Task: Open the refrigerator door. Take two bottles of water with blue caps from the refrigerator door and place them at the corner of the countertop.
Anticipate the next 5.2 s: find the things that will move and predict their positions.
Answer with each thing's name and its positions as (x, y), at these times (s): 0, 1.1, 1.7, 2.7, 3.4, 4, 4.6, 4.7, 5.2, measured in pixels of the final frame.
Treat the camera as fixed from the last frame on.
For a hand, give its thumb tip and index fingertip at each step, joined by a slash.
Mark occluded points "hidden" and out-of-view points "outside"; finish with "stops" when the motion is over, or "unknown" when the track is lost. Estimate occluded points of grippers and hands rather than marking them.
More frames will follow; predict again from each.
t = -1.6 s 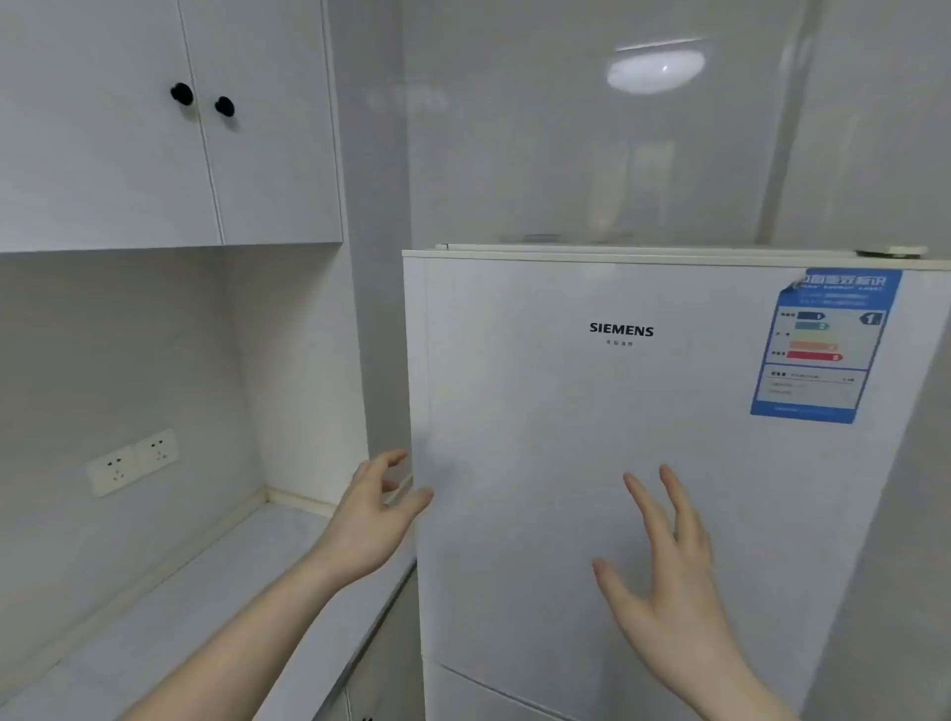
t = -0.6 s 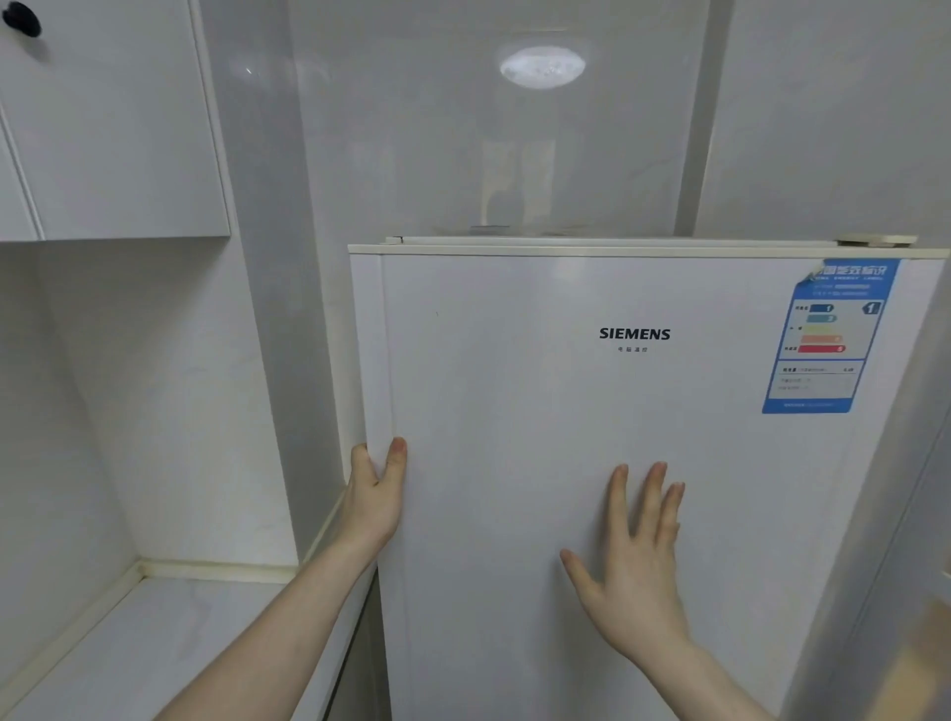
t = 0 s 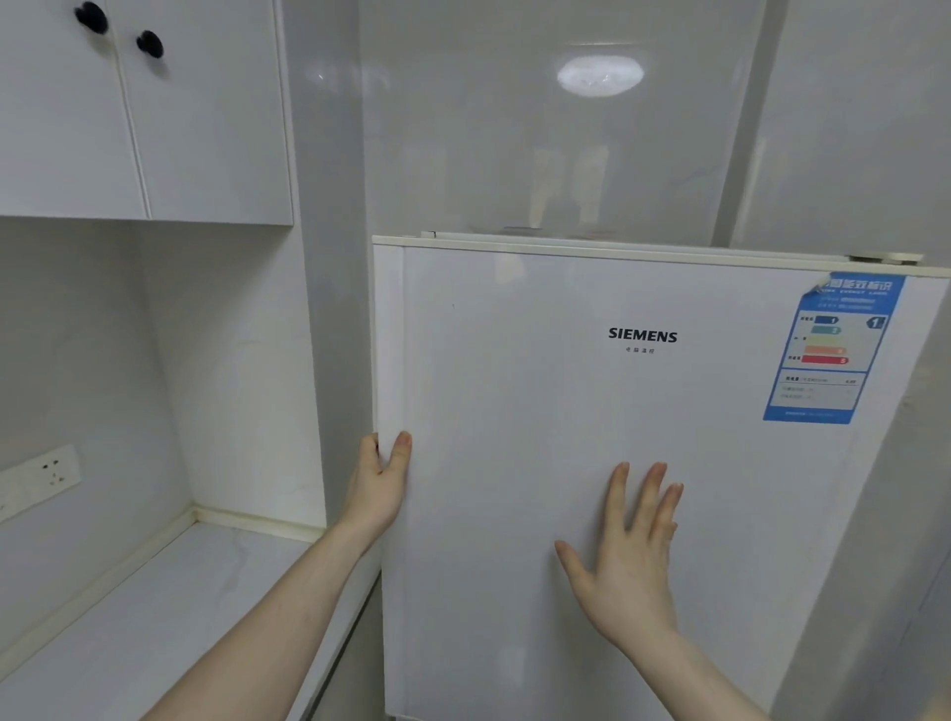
white upper refrigerator door: (624, 498) (632, 573) (724, 626) outside outside outside outside outside hidden
left hand: (405, 433)/(399, 450) outside unknown
right hand: (559, 540)/(634, 470) outside/(720, 672) unknown

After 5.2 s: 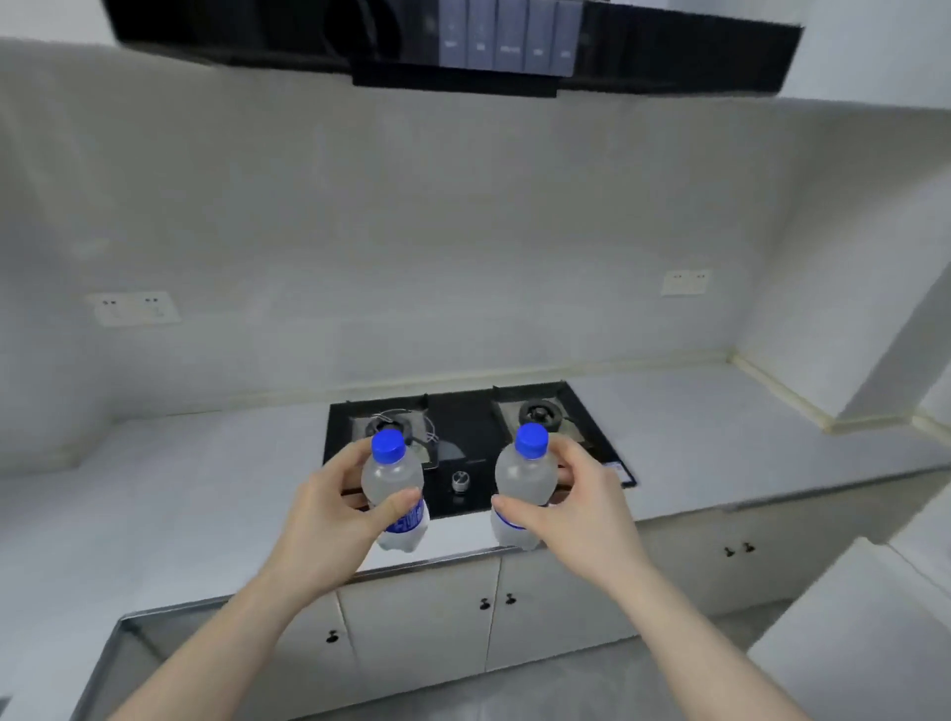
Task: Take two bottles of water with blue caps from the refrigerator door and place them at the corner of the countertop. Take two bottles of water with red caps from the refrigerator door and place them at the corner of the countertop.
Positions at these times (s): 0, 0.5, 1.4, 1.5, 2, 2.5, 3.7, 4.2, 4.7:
small blue-capped water bottle: (523, 485) (270, 448) outside outside outside outside outside hidden hidden
small blue-capped water bottle: (394, 491) (136, 520) outside outside outside outside outside hidden hidden
left hand: (414, 498)/(401, 449) (161, 512)/(129, 484) outside outside outside outside outside (343, 397)/(359, 372) (719, 457)/(748, 441)
right hand: (496, 507)/(521, 452) (269, 484)/(271, 437) outside outside outside outside (10, 447)/outside (412, 420)/(412, 380) (797, 531)/(813, 478)

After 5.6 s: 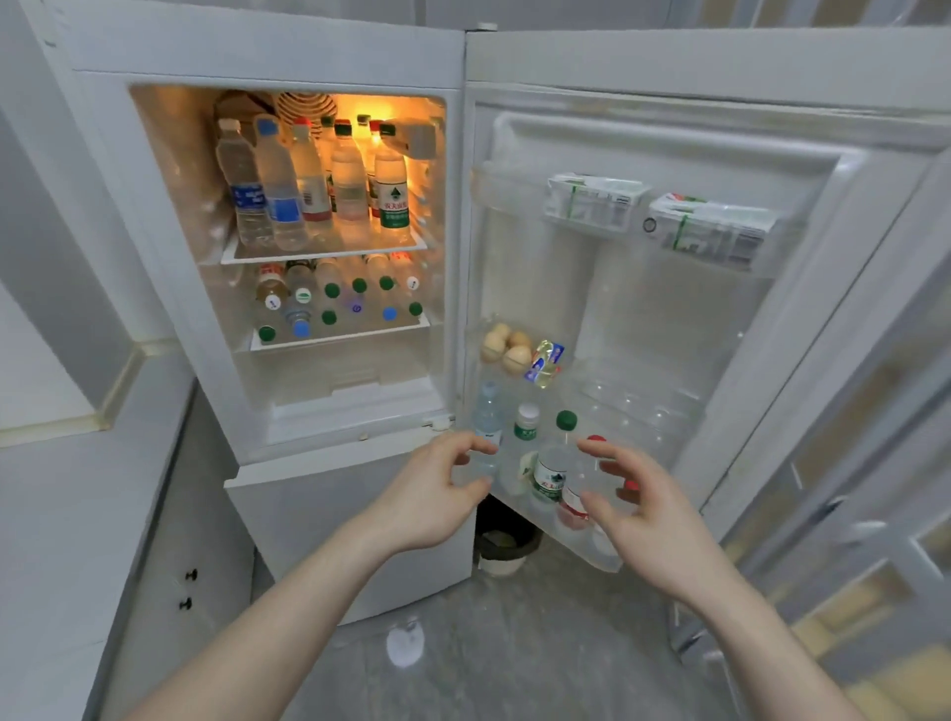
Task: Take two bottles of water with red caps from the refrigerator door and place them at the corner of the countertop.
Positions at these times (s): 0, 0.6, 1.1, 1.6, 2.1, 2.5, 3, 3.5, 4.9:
red-capped bottle with red label: (580, 491) (580, 491) (591, 483) (594, 491) (547, 508) (416, 667) outside hidden hidden
red-capped bottle without label: (621, 502) (621, 502) (630, 510) (636, 506) (618, 513) (513, 607) outside hidden hidden
left hand: (483, 476)/(495, 448) (589, 463)/(588, 425) (612, 459)/(601, 427) (610, 476)/(607, 459) (574, 494)/(572, 467) (441, 652)/(425, 625) unknown
right hand: (582, 493)/(574, 446) (628, 493)/(618, 458) (632, 504)/(616, 476) (639, 498)/(632, 498) (623, 510)/(620, 508) (499, 587)/(482, 581) outside unknown

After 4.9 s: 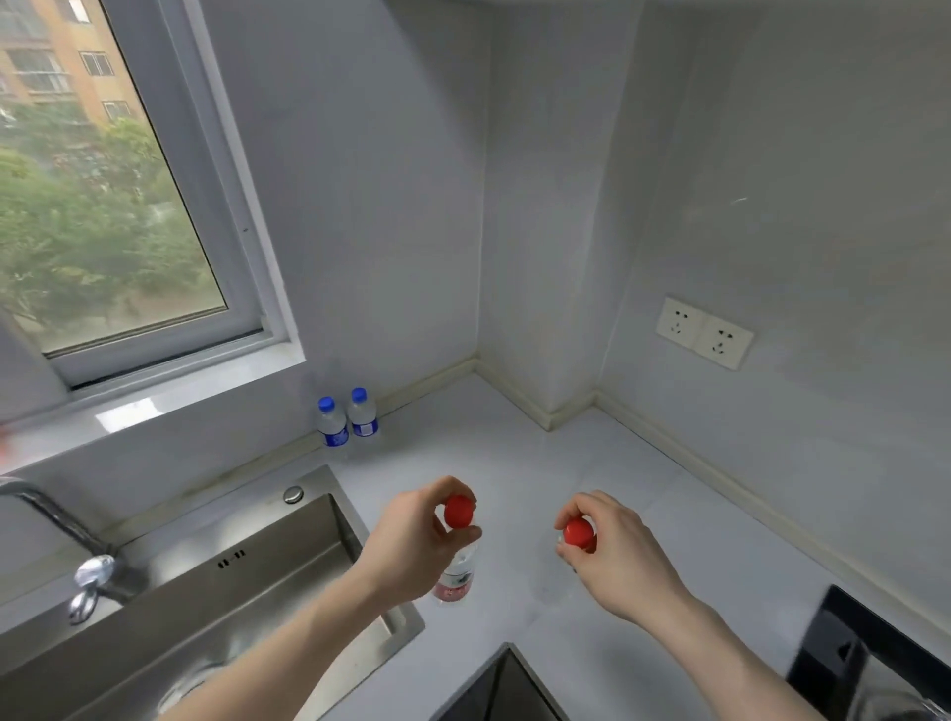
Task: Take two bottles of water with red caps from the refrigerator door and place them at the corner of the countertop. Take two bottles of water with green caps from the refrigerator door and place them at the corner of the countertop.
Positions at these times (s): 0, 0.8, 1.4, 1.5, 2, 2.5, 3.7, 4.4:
red-capped bottle with red label: (456, 553) (402, 428) (390, 399) (390, 396) (386, 389) (381, 390) (381, 390) hidden
red-capped bottle without label: (562, 565) (464, 424) (424, 388) (419, 386) (414, 385) (409, 389) (409, 389) hidden
left hand: (480, 527)/(473, 503) (397, 397)/(407, 391) (380, 369)/(391, 364) (380, 364)/(392, 361) (375, 362)/(378, 347) (335, 382)/(361, 355) (510, 562)/(541, 532) unknown
right hand: (559, 544)/(561, 535) (463, 409)/(457, 402) (421, 369)/(415, 365) (417, 363)/(412, 360) (420, 372)/(408, 358) (421, 376)/(417, 350) (595, 632)/(610, 570) unknown

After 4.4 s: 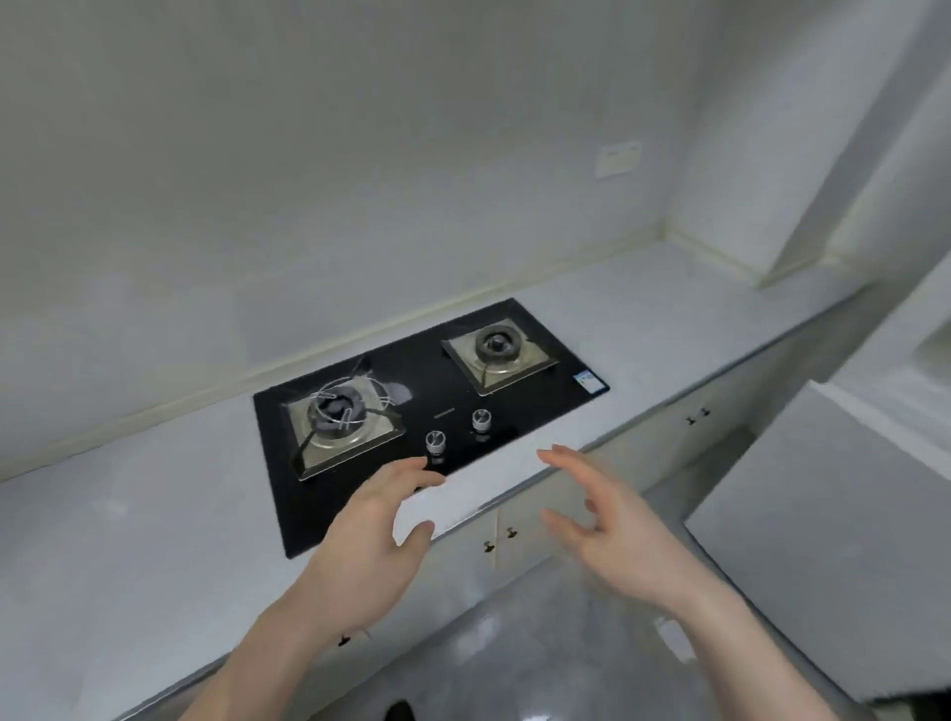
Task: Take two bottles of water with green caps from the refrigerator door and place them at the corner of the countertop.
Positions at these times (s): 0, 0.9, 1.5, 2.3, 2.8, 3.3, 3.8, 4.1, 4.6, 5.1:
white-capped bottle with pale label: hidden outside outside outside outside outside outside (763, 534) (448, 567) (193, 601)
green-capped water bottle: hidden outside outside outside outside outside outside (890, 552) (546, 518) (287, 508)
left hand: (426, 520)/(445, 475) outside outside outside outside outside outside (792, 518)/(814, 478) (446, 547)/(446, 499) (166, 576)/(148, 534)
right hand: (545, 509)/(538, 450) outside outside outside outside outside outside (928, 539)/(939, 506) (547, 495)/(533, 465) (262, 487)/(236, 466)

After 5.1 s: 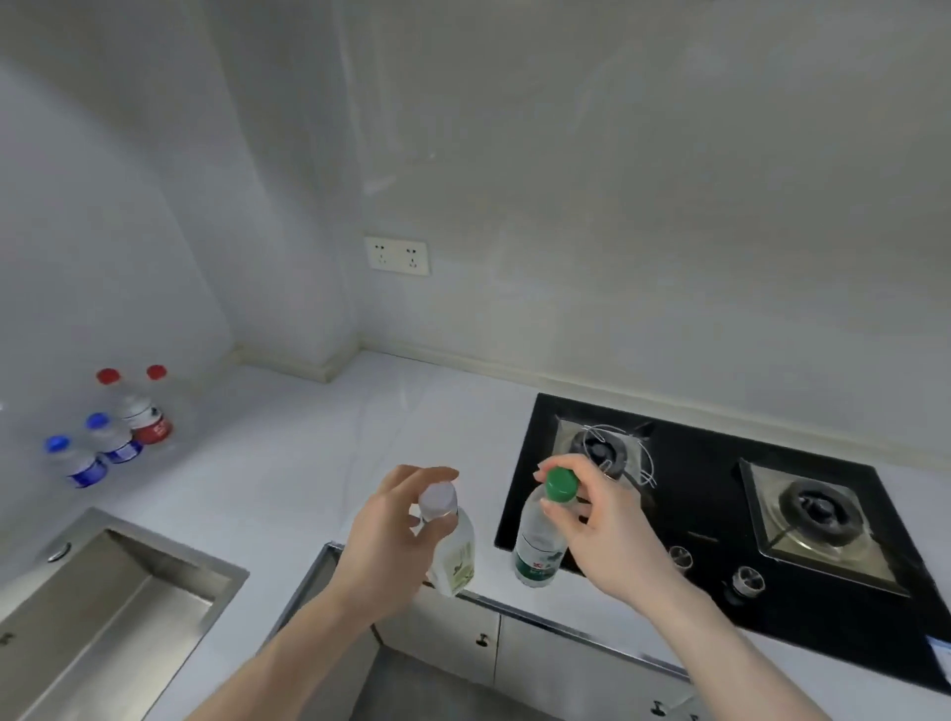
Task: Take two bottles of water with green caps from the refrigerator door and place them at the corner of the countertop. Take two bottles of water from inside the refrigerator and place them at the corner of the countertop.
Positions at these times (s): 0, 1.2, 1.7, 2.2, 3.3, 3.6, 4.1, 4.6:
white-capped bottle with pale label: (447, 540) (215, 422) (199, 385) (186, 363) stops
green-capped water bottle: (544, 529) (294, 386) (251, 361) (231, 343) (205, 344) stops
left hand: (450, 512)/(460, 475) (213, 404)/(207, 380) (189, 364)/(190, 346) (172, 343)/(176, 328) (166, 349)/(178, 338) (156, 348)/(165, 330) (124, 393)/(129, 372) (210, 441)/(216, 419)
right hand: (542, 500)/(538, 472) (281, 373)/(283, 361) (247, 347)/(246, 336) (230, 334)/(225, 324) (206, 326)/(196, 324) (211, 326)/(194, 316) (206, 369)/(197, 343) (269, 410)/(264, 383)

